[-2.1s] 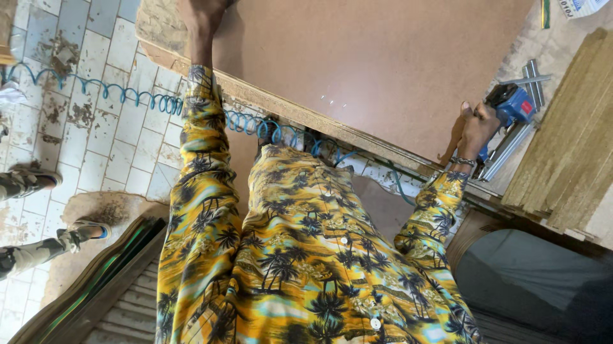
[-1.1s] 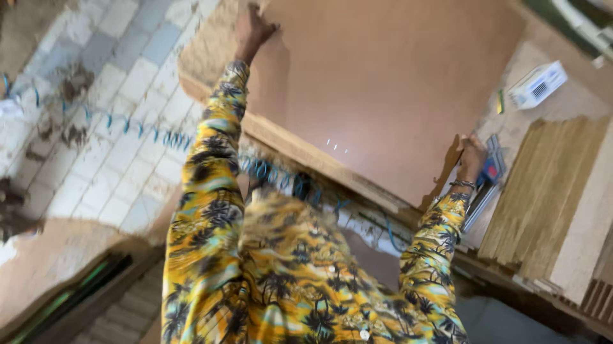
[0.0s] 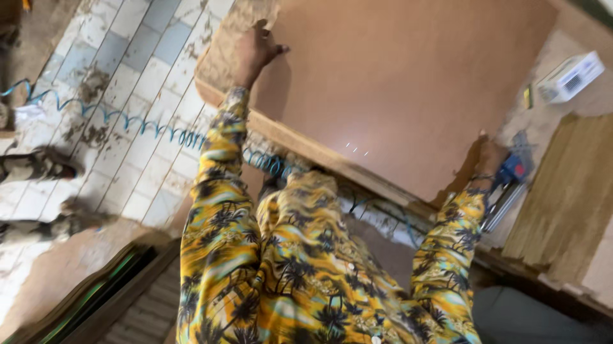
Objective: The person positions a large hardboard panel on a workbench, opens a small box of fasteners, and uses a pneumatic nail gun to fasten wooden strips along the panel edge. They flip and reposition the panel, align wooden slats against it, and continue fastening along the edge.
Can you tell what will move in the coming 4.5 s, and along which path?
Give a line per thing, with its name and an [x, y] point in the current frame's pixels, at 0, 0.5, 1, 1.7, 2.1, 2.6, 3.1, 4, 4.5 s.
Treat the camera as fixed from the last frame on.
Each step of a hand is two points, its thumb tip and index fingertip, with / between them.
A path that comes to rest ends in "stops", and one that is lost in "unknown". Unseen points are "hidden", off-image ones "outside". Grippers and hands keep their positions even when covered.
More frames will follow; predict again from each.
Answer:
reddish-brown hardboard panel: [397, 81] [391, 107] [383, 111] [369, 123] [362, 127] [362, 126] [361, 126] [424, 58] [424, 58]
right hand: [483, 116]/[492, 118] [480, 115]/[496, 115] [481, 116]/[491, 122] [475, 121]/[479, 138] [471, 122]/[478, 143] [477, 122]/[482, 140] [481, 124]/[485, 144] [435, 132]/[440, 124] [371, 142]/[371, 122]

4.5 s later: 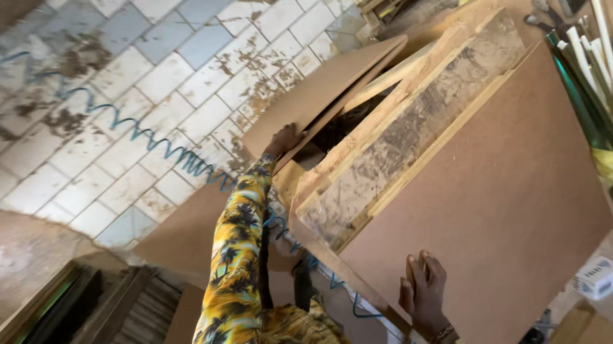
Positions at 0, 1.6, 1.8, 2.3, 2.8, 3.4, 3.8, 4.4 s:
light brown hardboard panel: [321, 94] [309, 35] outside outside outside outside outside [293, 44]
left hand: [315, 126]/[299, 122] outside outside [367, 58]/outside [282, 108]/[301, 107] [108, 112]/[89, 114] [160, 90]/[129, 81] [171, 145]/[138, 124]
right hand: [405, 278]/[411, 259] [390, 247]/[399, 230] [387, 237]/[398, 221] [424, 262]/[433, 253] [421, 261]/[426, 253] [195, 56]/[192, 53] [225, 6]/[220, 14] [251, 22]/[246, 29]

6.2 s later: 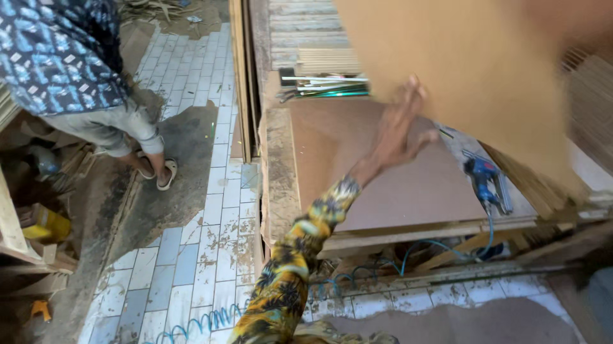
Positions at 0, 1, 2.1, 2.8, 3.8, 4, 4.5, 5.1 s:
light brown hardboard panel: [465, 67] [372, 167] [380, 176] [387, 181] [383, 160] stops
pale particleboard strip: hidden hidden hidden hidden [559, 153] [556, 151] [425, 195] [388, 249]
left hand: [431, 136]/[416, 94] [309, 247]/[277, 231] [320, 249]/[297, 236] [319, 245]/[300, 236] [376, 251]/[372, 224] [374, 249]/[370, 224] [381, 247]/[384, 242] [380, 268]/[372, 239]
right hand: [517, 57]/[510, 21] [436, 252]/[424, 231] [451, 184]/[457, 179] [453, 183]/[457, 173] [549, 183]/[568, 169] [549, 182]/[565, 176] [454, 212]/[449, 190] [414, 265]/[406, 259]

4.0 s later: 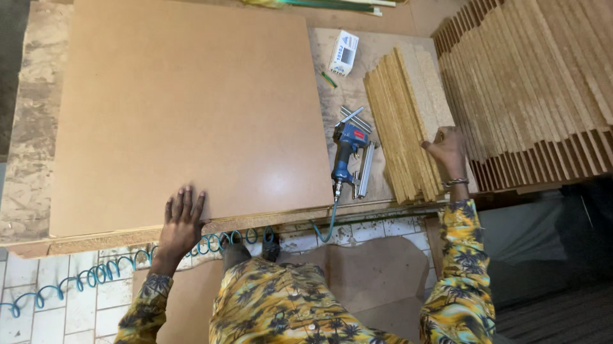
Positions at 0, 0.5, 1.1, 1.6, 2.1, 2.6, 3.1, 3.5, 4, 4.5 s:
light brown hardboard panel: [192, 110] [192, 110] [192, 110] [192, 110] [182, 161] [175, 157] [150, 173] stops
pale particleboard strip: [439, 110] [265, 161] [223, 222] [299, 261] [262, 235] [245, 216] [242, 217] [236, 220] [232, 219] hidden
left hand: [207, 220]/[200, 192] [206, 223]/[211, 217] [204, 247]/[200, 212] [178, 225]/[172, 197] [155, 213]/[162, 189] [162, 230]/[159, 198] [141, 233]/[146, 205] [142, 228]/[149, 206] [136, 230]/[146, 211] [204, 227]/[187, 179]
right hand: [421, 147]/[439, 141] [298, 184]/[295, 157] [250, 240]/[249, 229] [302, 266]/[303, 266] [272, 245]/[271, 241] [265, 224]/[269, 224] [307, 210]/[312, 209] [310, 206]/[319, 199] [306, 204]/[316, 201] [344, 148]/[367, 122]

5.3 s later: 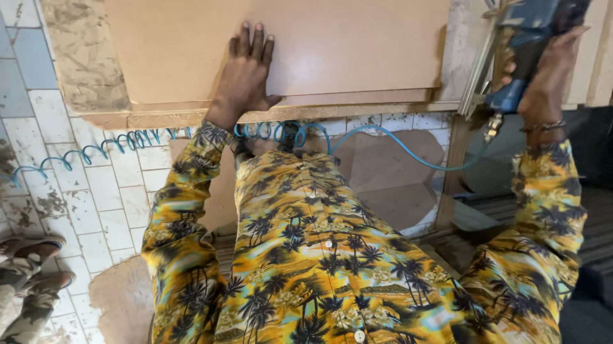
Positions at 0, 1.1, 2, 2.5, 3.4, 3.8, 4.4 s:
light brown hardboard panel: [287, 43] [287, 43] outside outside outside outside outside
blue pneumatic nail gun: [525, 46] [343, 83] [476, 25] stops
left hand: [280, 99]/[268, 35] [288, 98]/[278, 33] outside outside/[142, 33] [165, 122]/[96, 88] [193, 112]/[126, 71] [181, 88]/[128, 63]
right hand: [580, 37]/[519, 47] [367, 86]/[353, 99] [436, 25]/[439, 14] [336, 92]/[334, 78] [410, 29]/[440, 2] [412, 1]/outside outside

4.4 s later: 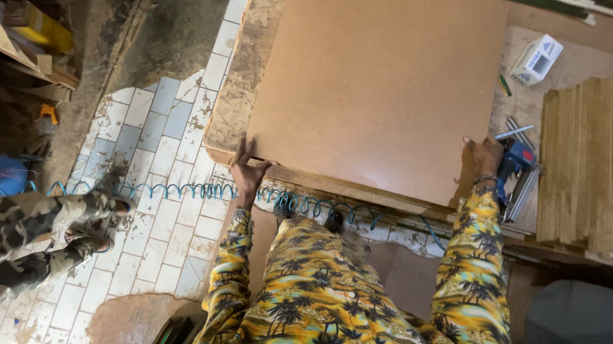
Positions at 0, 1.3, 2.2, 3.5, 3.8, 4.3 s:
light brown hardboard panel: [375, 91] [393, 96] [393, 96] [369, 136] [373, 125] [364, 120]
pale particleboard strip: hidden outside [361, 154] [396, 220] [371, 195] [358, 195]
left hand: [276, 162]/[252, 139] [254, 162]/[239, 143] [335, 169]/[331, 136] [314, 185]/[324, 181] [315, 176]/[324, 174] [283, 183]/[290, 151]
right hand: [460, 131]/[470, 124] outside [401, 170]/[400, 173] [405, 238]/[403, 235] [378, 197]/[374, 198] [431, 211]/[438, 213]

